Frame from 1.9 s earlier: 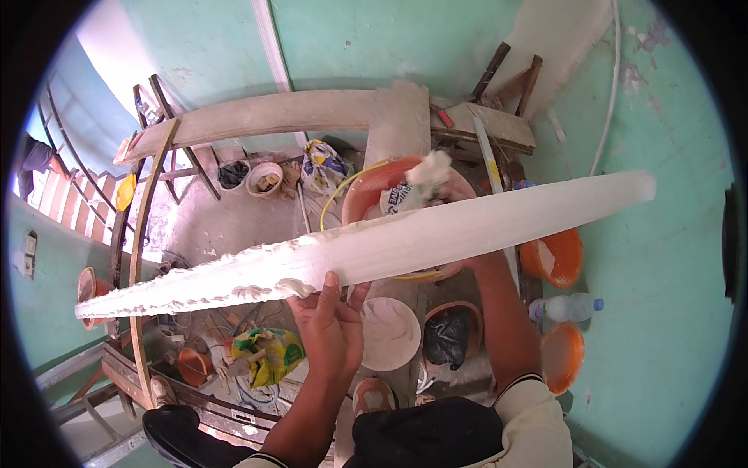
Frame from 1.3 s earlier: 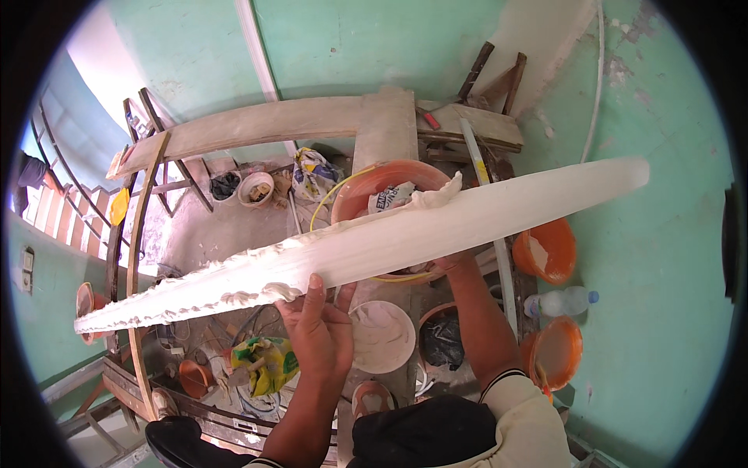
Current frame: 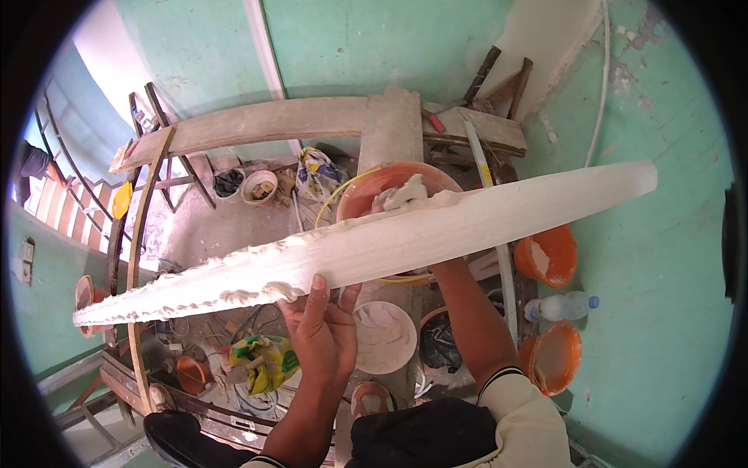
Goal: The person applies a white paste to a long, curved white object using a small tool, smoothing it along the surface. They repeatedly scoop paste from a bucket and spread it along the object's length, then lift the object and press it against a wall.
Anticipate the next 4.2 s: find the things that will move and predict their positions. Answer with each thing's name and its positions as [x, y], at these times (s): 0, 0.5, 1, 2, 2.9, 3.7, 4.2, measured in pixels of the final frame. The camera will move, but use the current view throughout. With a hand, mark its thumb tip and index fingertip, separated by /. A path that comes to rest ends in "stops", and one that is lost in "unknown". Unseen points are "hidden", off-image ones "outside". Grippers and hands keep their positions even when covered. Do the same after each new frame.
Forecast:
small putty knife: [403, 197] [480, 178] hidden hidden hidden [460, 283] [384, 316]
right hand: [420, 222]/[418, 205] [486, 203]/[458, 182] [492, 209]/[473, 185] [511, 206]/[505, 189] [423, 224]/[430, 199] [479, 290]/[477, 273] [403, 321]/[403, 316]

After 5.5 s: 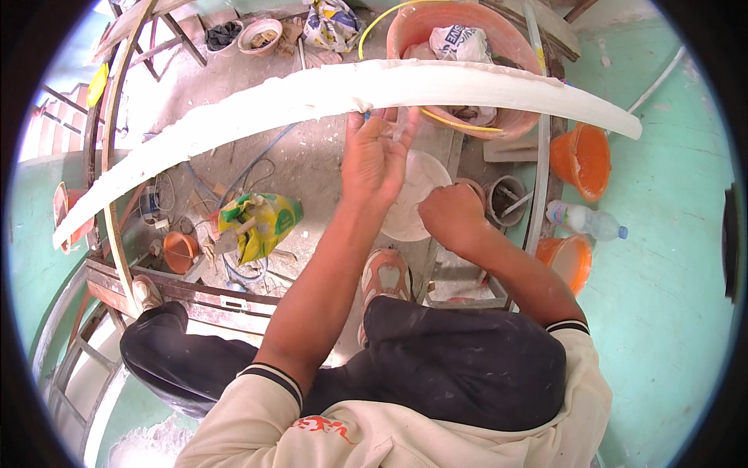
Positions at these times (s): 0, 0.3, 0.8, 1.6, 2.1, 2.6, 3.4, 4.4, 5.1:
small putty knife: hidden [413, 217] [409, 196] [560, 156] [517, 81] [541, 86] [549, 87] hidden hidden
left hand: [391, 120]/[366, 94] [343, 171]/[357, 182] [337, 174]/[365, 189] [516, 176]/[514, 161] [502, 153]/[510, 124] stops
right hand: [440, 217]/[440, 218] [433, 208]/[433, 209] [428, 197]/[422, 189] [554, 164]/[550, 158] [507, 99]/[517, 87] [530, 95]/[534, 81] [549, 96]/[546, 80] [521, 104]/[536, 100] [539, 110]/[549, 107]

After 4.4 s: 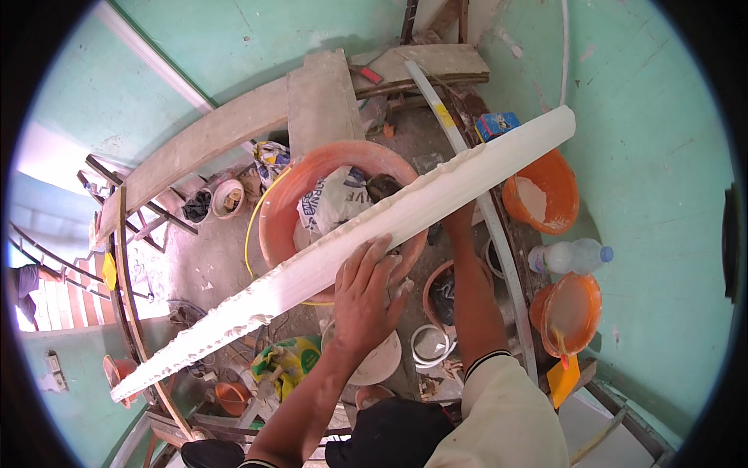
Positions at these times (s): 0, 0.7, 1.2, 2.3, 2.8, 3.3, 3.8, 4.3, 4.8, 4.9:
small putty knife: hidden hidden hidden hidden [377, 339] [379, 341] [502, 251] [487, 133] stops
left hand: [403, 290]/[394, 261] [402, 294]/[392, 265] [402, 292]/[394, 263] [352, 383]/[337, 342] [348, 382]/[338, 342] [340, 377]/[336, 342] [353, 327]/[357, 315] [433, 232]/[444, 224] [430, 214]/[444, 207] [430, 214]/[442, 206]
right hand: [439, 188]/[453, 171] [462, 179]/[472, 165] [440, 200]/[447, 185] [376, 355]/[377, 352] [390, 344]/[394, 335] [394, 350]/[391, 333] [492, 272]/[501, 258] [484, 163]/[493, 154] [470, 161]/[477, 143] [472, 160]/[478, 141]

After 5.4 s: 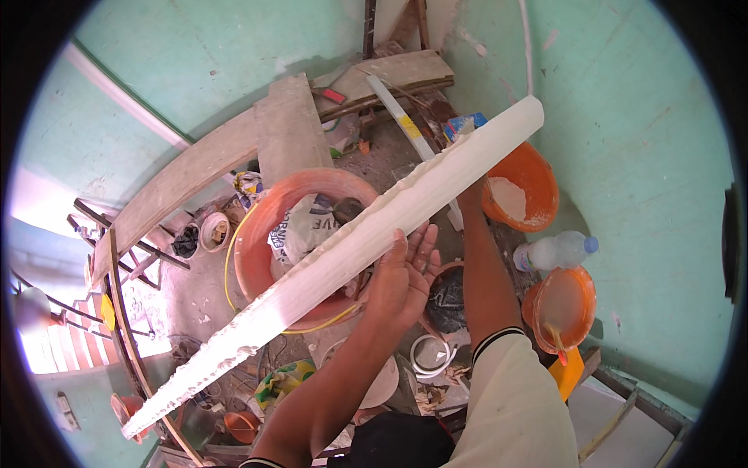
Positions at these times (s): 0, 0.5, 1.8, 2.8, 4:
small putty knife: [464, 131] [478, 130] [488, 117] hidden hidden
right hand: [454, 159]/[463, 144] [460, 156]/[466, 140] [492, 126]/[482, 114] [439, 180]/[448, 163] [426, 177]/[438, 155]

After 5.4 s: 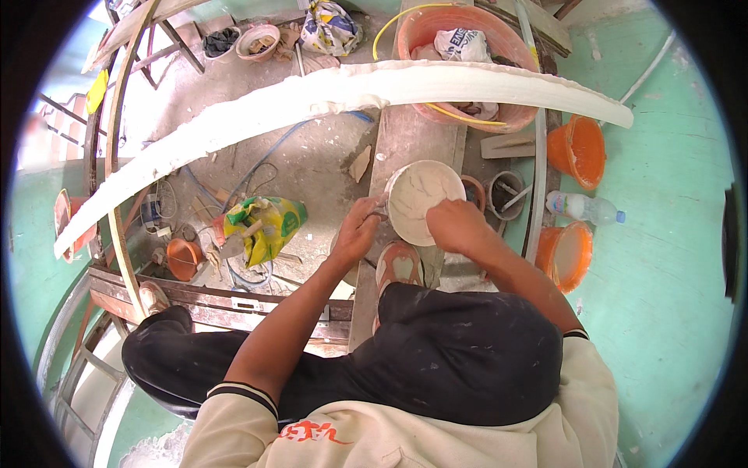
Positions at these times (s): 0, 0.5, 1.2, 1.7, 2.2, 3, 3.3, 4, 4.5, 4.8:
small putty knife: hidden [418, 201] [556, 172] [581, 124] [608, 104] hidden hidden hidden hidden hidden
left hand: [376, 220]/[386, 197] [368, 219]/[381, 196] [445, 168]/[449, 155] [533, 129]/[558, 119] [527, 116]/[547, 112] stops
right hand: [443, 230]/[442, 229] [436, 208]/[437, 203] [544, 182]/[545, 179] [578, 123]/[575, 126] [596, 113]/[595, 104] [588, 103]/[586, 96] [585, 100]/[583, 95] [566, 99]/[566, 98] [582, 102]/[580, 100] [577, 100]/[577, 99]

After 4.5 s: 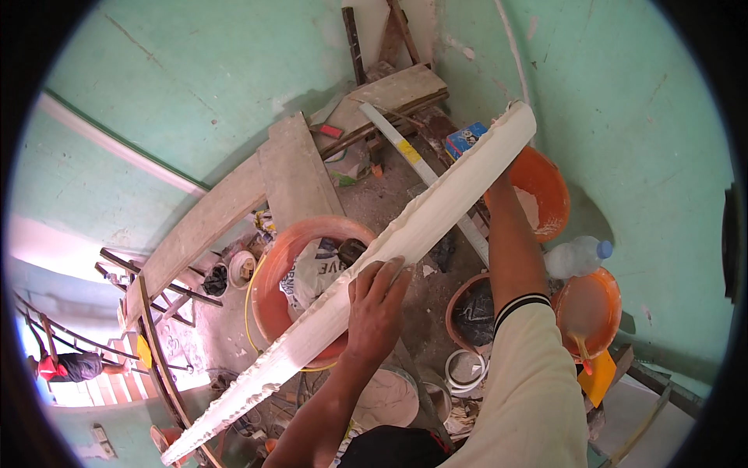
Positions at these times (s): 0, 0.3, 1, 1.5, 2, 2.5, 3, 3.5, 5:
small putty knife: hidden hidden hidden [470, 127] [492, 119] [483, 127] [474, 134] [496, 120] [408, 398]
left hand: [396, 297]/[407, 270] [396, 296]/[407, 269] [396, 295]/[407, 268] [394, 293]/[407, 270] [396, 296]/[407, 268] [396, 295]/[407, 268] [395, 294]/[409, 269] [393, 295]/[408, 269] [366, 411]/[366, 394]
right hand: [487, 138]/[486, 134] [481, 141]/[482, 136] [467, 161]/[475, 155] [460, 167]/[470, 161] [463, 159]/[473, 152] [451, 168]/[465, 161] [452, 169]/[467, 162] [447, 172]/[464, 164] [424, 414]/[423, 407]

